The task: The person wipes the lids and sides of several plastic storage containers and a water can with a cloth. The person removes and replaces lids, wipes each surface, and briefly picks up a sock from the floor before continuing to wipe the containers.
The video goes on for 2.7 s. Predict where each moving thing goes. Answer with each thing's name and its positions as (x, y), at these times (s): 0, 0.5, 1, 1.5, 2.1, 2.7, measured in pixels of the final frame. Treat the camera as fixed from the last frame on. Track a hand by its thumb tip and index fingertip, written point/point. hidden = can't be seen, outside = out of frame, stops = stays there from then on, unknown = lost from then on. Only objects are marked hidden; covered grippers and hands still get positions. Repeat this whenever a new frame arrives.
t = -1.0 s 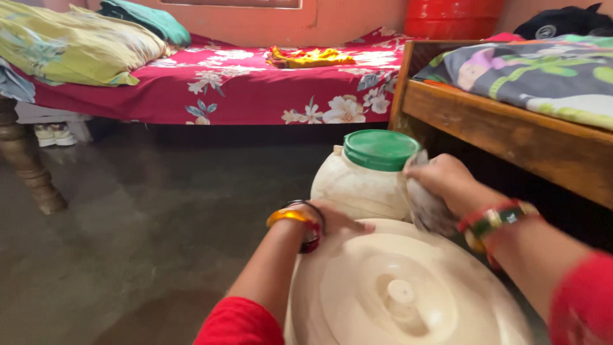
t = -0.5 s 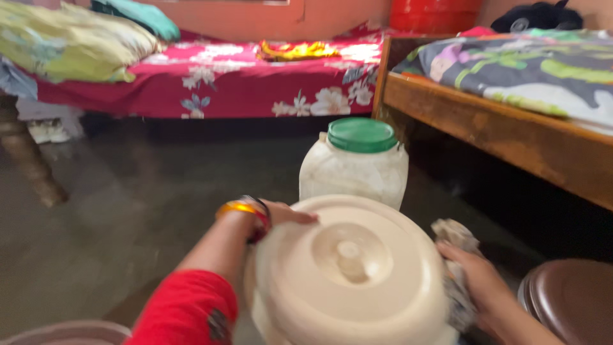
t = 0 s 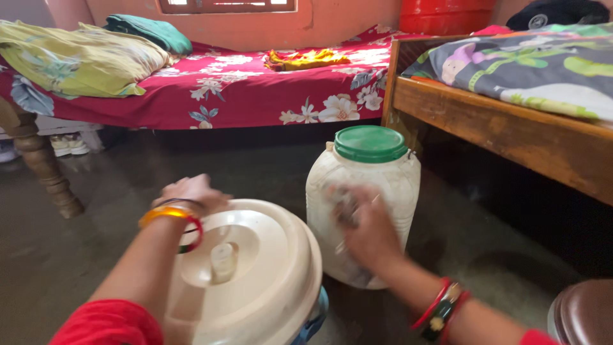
blue bucket with cream lid: (235, 273) (221, 254) stops
white can with green lid: (364, 206) (382, 190) (383, 195) (427, 218) (457, 220) (477, 211)
grey wiping cloth: (347, 220) (396, 194) (400, 202) (451, 260) (467, 281) (523, 262)
left hand: (232, 200)/(207, 191) (360, 126)/(333, 140) (375, 147)/(357, 133) (390, 223)/(360, 177) (405, 261)/(385, 257) (439, 254)/(411, 253)
right hand: (336, 214)/(344, 188) (385, 192)/(388, 168) (388, 184)/(404, 164) (433, 237)/(464, 204) (455, 265)/(459, 230) (510, 248)/(485, 215)

